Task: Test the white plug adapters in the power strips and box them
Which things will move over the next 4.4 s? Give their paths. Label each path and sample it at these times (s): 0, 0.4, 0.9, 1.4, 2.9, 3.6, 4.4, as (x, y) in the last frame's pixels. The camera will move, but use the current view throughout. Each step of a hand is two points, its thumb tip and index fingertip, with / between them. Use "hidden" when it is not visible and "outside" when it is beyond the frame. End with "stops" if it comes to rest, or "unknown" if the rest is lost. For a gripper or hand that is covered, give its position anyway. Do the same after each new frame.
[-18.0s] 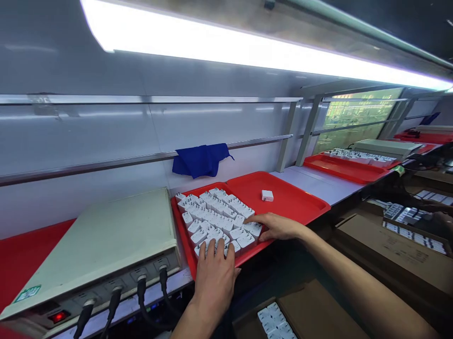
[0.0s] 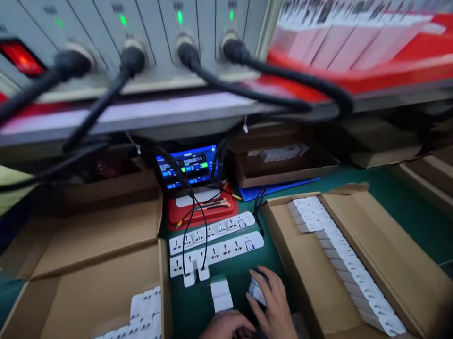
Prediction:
white plug adapter: (223, 303) (223, 288) (223, 288) (224, 288) (229, 255) stops
white plug adapter: (259, 281) (257, 273) (263, 270) (251, 247) (243, 253) stops
white plug adapter: (256, 294) (253, 284) (259, 286) stops
black test cable: (185, 234) (185, 234) (185, 234) (185, 234) (185, 234) (187, 232) (215, 224)
black test cable: (205, 229) (205, 229) (205, 229) (205, 229) (205, 229) (207, 218) (244, 218)
left hand: outside (233, 320)/(240, 300) (222, 313)/(231, 310) (227, 315)/(218, 279) (226, 276)/(228, 258) (189, 272)/(193, 275) (228, 254)/(230, 261)
right hand: (254, 301)/(249, 278) (249, 289)/(245, 273) (268, 272)/(263, 265) (255, 253)/(245, 233) (242, 261)/(238, 251) (203, 255)/(206, 255) (243, 248)/(246, 250)

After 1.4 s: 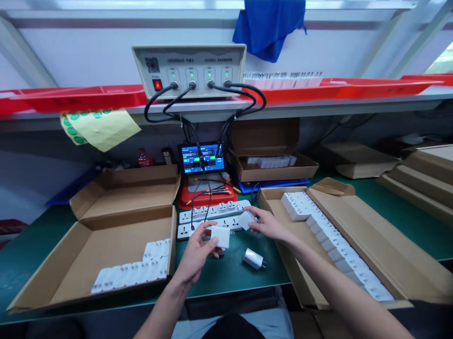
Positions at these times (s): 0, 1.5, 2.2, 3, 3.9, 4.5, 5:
white plug adapter: (220, 236) (227, 226) stops
white plug adapter: (246, 220) (239, 224) stops
black test cable: (193, 205) (193, 205) (195, 203) (217, 200) (228, 197) (225, 198) (222, 202)
black test cable: (210, 202) (210, 202) (211, 198) (241, 197) (240, 200) (237, 200) (236, 202)
left hand: (220, 239)/(216, 226) (223, 237)/(225, 223) (193, 231)/(196, 233) (226, 220)/(227, 226) (228, 224)/(230, 224) (226, 219)/(227, 223) (225, 220)/(226, 223)
right hand: (249, 226)/(242, 212) (237, 232)/(235, 224) (205, 228)/(207, 228) (239, 221)/(242, 224) stops

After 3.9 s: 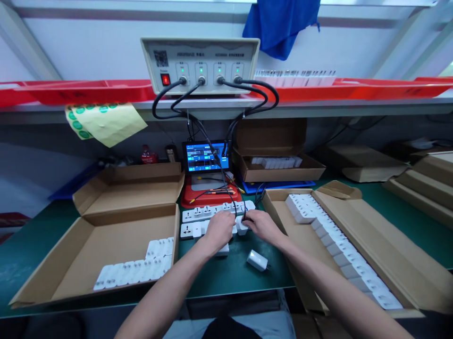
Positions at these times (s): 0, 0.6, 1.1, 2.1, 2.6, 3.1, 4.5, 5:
white plug adapter: (233, 229) (233, 229) (233, 229) (233, 229) (233, 229) (233, 229) (233, 229) (223, 225)
black test cable: (231, 197) (229, 197) (227, 201) (227, 202) (230, 202) (227, 202) (226, 201) (209, 196)
left hand: (231, 224)/(233, 225) (230, 219)/(230, 223) (229, 220)/(230, 223) (229, 220)/(229, 223) (230, 223)/(231, 224) (229, 222)/(231, 225) (229, 218)/(231, 223) (220, 220)/(221, 224)
right hand: (244, 222)/(246, 227) (242, 223)/(245, 226) (241, 223)/(246, 226) (241, 223)/(245, 225) (241, 223)/(245, 226) (241, 223)/(245, 226) (242, 222)/(246, 224) (239, 233)/(225, 220)

